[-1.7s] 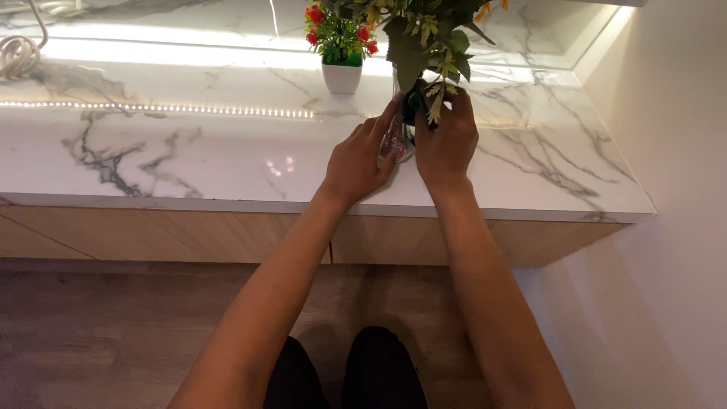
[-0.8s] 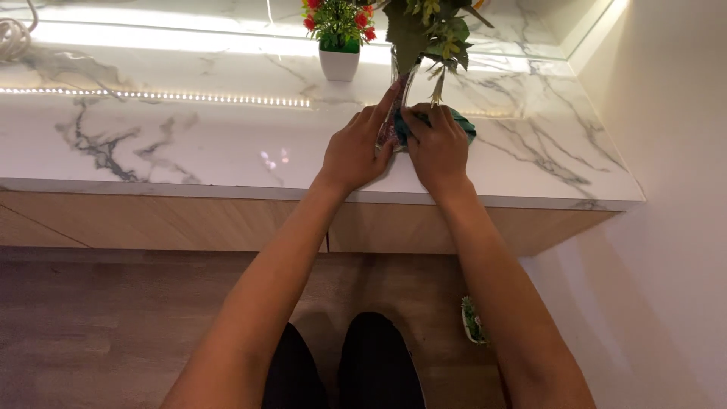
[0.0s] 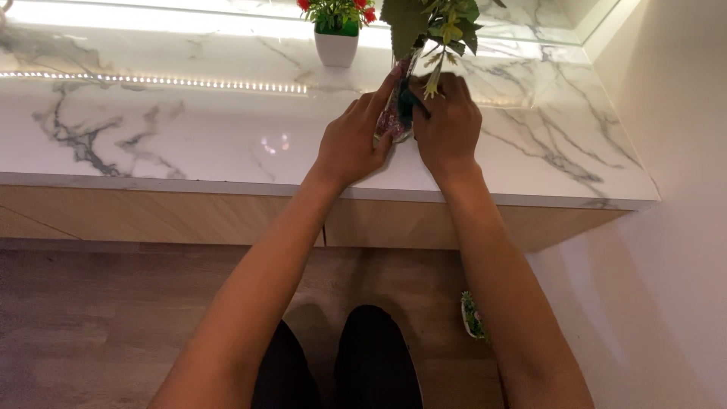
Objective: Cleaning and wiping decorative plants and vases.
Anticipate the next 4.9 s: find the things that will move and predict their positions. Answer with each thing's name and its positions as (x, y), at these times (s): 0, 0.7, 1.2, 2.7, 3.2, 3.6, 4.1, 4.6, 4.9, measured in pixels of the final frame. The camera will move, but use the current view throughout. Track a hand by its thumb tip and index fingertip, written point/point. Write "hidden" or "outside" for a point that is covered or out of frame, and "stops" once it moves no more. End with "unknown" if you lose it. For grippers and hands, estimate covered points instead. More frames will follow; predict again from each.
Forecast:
clear glass vase with artificial sunflowers: (402, 70) (397, 73) (405, 65) (397, 73) (395, 74) (393, 72) (408, 85) (405, 80) (406, 77)
green checked cloth: (411, 105) (456, 119) (440, 107) (443, 114) (452, 111) (454, 115) (453, 113) (461, 116) (464, 114)
right hand: (418, 104)/(411, 83) (409, 132)/(397, 115) (416, 110)/(414, 99) (417, 119)/(403, 100) (417, 131)/(401, 119) (410, 141)/(399, 136) (428, 136)/(416, 118) (422, 142)/(413, 126) (421, 143)/(411, 129)

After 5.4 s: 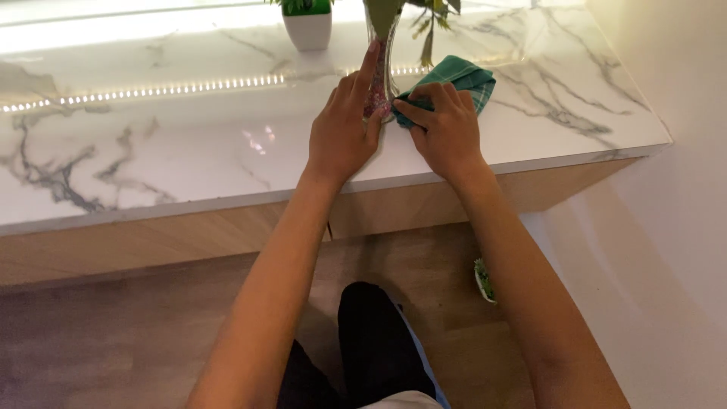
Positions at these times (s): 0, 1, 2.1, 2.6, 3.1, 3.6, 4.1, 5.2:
clear glass vase with artificial sunflowers: (383, 48) (370, 42) (388, 49) (384, 49) (386, 41) (378, 43) (377, 38) (366, 38)
green checked cloth: (454, 84) (439, 77) (444, 79) (445, 78) (449, 72) (451, 77) (453, 81) (451, 84)
left hand: (383, 113)/(370, 46) (364, 105)/(357, 37) (375, 117)/(373, 48) (375, 111)/(372, 42) (376, 105)/(378, 58) (372, 113)/(366, 45) (388, 106)/(363, 49) (372, 111)/(357, 46)
right hand: (411, 121)/(396, 106) (406, 123)/(381, 103) (405, 116)/(394, 103) (412, 117)/(397, 97) (417, 111)/(399, 90) (416, 113)/(403, 88) (407, 125)/(395, 104) (404, 129)/(395, 95)

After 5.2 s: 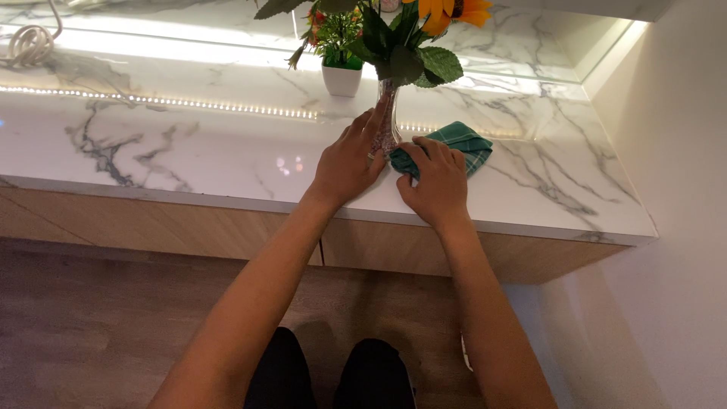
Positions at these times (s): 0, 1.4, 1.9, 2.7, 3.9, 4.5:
green checked cloth: (452, 145) (450, 139) (419, 116) (421, 121) (427, 133) (453, 135)
left hand: (382, 155)/(379, 102) (381, 156)/(395, 101) (381, 159)/(395, 102) (380, 159)/(395, 103) (378, 160)/(393, 103) (371, 153)/(384, 96)
right hand: (406, 176)/(403, 146) (425, 147)/(428, 129) (413, 113)/(417, 93) (413, 116)/(416, 101) (406, 131)/(406, 118) (406, 162)/(400, 148)

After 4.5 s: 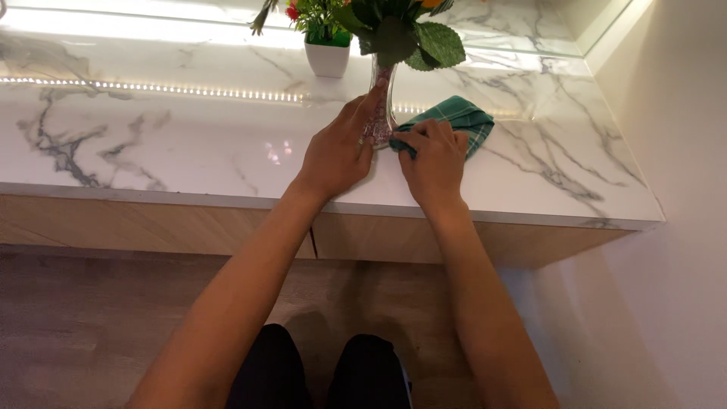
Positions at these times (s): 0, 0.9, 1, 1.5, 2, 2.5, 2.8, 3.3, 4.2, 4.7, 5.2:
green checked cloth: (452, 122) (464, 121) (464, 121) (461, 120) (448, 124) (441, 126) (444, 122) (417, 95) (403, 113) (395, 118) (396, 116)
left hand: (366, 144)/(379, 82) (391, 129)/(370, 71) (396, 131)/(371, 68) (391, 136)/(371, 73) (380, 140)/(381, 81) (375, 153)/(375, 92) (378, 148)/(380, 91) (375, 152)/(380, 91) (370, 150)/(372, 86) stops
right hand: (403, 151)/(397, 137) (417, 148)/(410, 136) (418, 148)/(411, 136) (418, 144)/(416, 128) (404, 148)/(405, 131) (406, 157)/(401, 128) (407, 153)/(399, 127) (409, 89)/(412, 74) (403, 98)/(399, 84) (394, 112)/(390, 98) (396, 112)/(388, 97)

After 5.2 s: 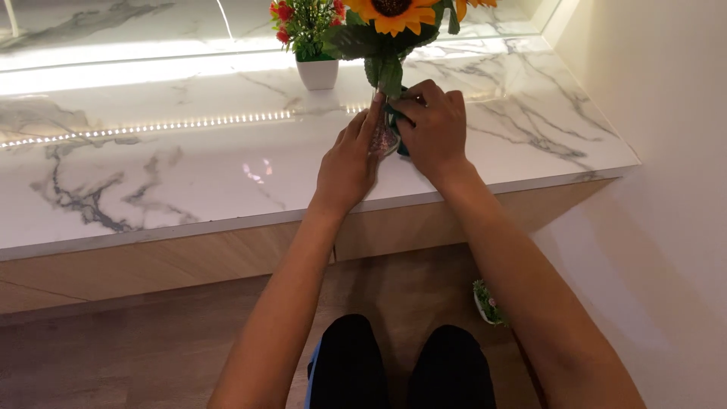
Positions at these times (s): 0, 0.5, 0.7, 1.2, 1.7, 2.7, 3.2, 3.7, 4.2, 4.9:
green checked cloth: (401, 120) (427, 123) (448, 125) (454, 129) (455, 134) (457, 134) (457, 129) (457, 131) (452, 136) (408, 124)
left hand: (377, 157)/(375, 94) (378, 155)/(376, 96) (382, 154)/(377, 94) (391, 154)/(378, 95) (399, 145)/(366, 93) (384, 149)/(374, 97) (383, 158)/(380, 101) (388, 159)/(383, 103) (398, 163)/(387, 105) (388, 163)/(383, 104)
right hand: (400, 117)/(392, 104) (396, 130)/(387, 120) (400, 145)/(392, 136) (410, 161)/(401, 148) (413, 161)/(407, 147) (414, 159)/(408, 145) (412, 159)/(411, 136) (417, 161)/(409, 136) (423, 142)/(418, 125) (415, 97)/(411, 82)

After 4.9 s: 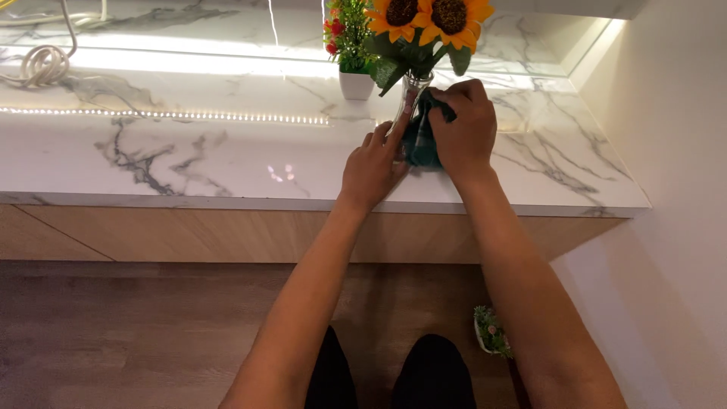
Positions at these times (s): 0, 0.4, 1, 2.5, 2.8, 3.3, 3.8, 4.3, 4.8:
green checked cloth: (425, 131) (420, 140) (420, 144) (464, 148) (462, 148) (455, 149) (459, 148) (461, 150) (446, 138)
left hand: (403, 165)/(405, 111) (398, 163)/(405, 110) (403, 165)/(403, 109) (403, 166)/(405, 106) (400, 165)/(403, 106) (396, 161)/(391, 104) (391, 149)/(397, 105) (397, 163)/(396, 105) (397, 163)/(397, 103)
right hand: (435, 108)/(432, 94) (431, 113)/(426, 100) (427, 124)/(422, 111) (414, 158)/(409, 152) (415, 166)/(412, 158) (412, 167)/(419, 140) (408, 170)/(419, 139) (416, 172)/(414, 147) (440, 143)/(436, 123)

